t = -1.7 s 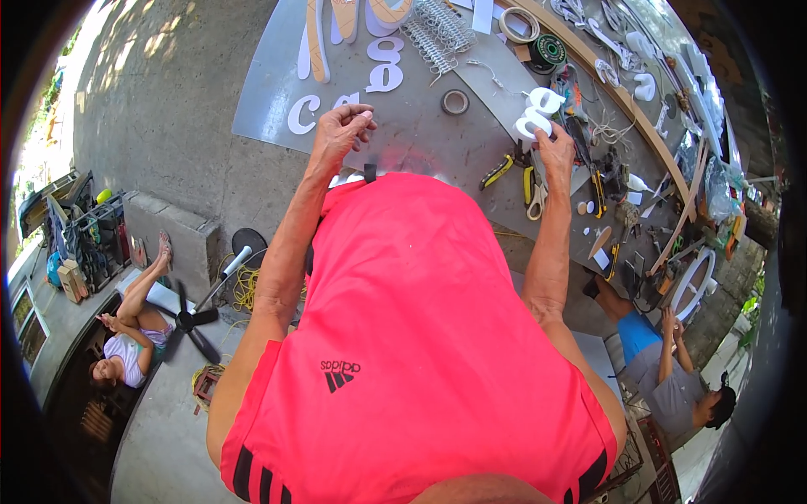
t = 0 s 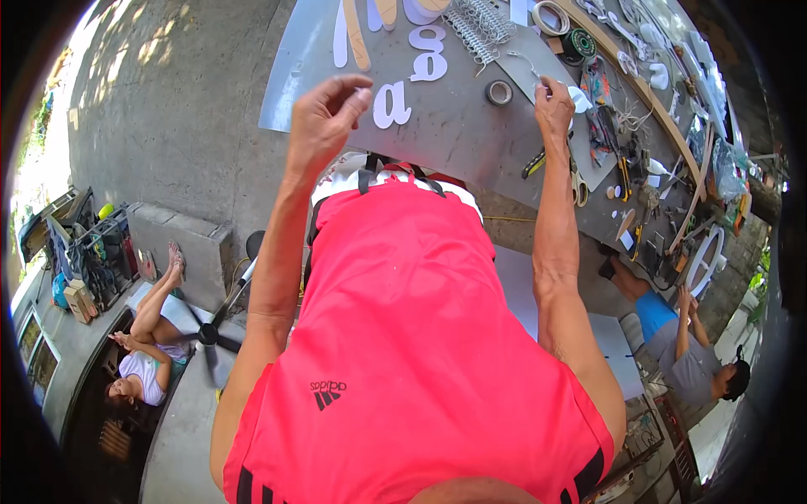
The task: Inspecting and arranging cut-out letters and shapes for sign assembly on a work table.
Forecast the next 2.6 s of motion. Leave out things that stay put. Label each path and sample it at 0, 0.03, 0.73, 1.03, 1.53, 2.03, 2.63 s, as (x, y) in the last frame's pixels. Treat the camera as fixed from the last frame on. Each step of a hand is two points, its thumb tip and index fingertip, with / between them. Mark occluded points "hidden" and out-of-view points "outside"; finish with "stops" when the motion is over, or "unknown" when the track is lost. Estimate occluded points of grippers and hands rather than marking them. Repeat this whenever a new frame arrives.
bundle of white wired LED modules: (472, 35) (472, 35) (472, 35) (472, 35) (476, 48) (482, 107) (502, 115)
left hand: (360, 97)/(365, 85) (373, 104)/(375, 95) (455, 87)/(450, 78) (481, 42)/(476, 51) (473, 58)/(468, 62) (461, 115)/(461, 109) (495, 116)/(490, 125)
right hand: (543, 86)/(545, 78) (538, 79)/(539, 72) (563, 56)/(566, 54) (520, 56)/(524, 48) (496, 41)/(499, 24) (490, 91)/(486, 89) (488, 133)/(499, 126)

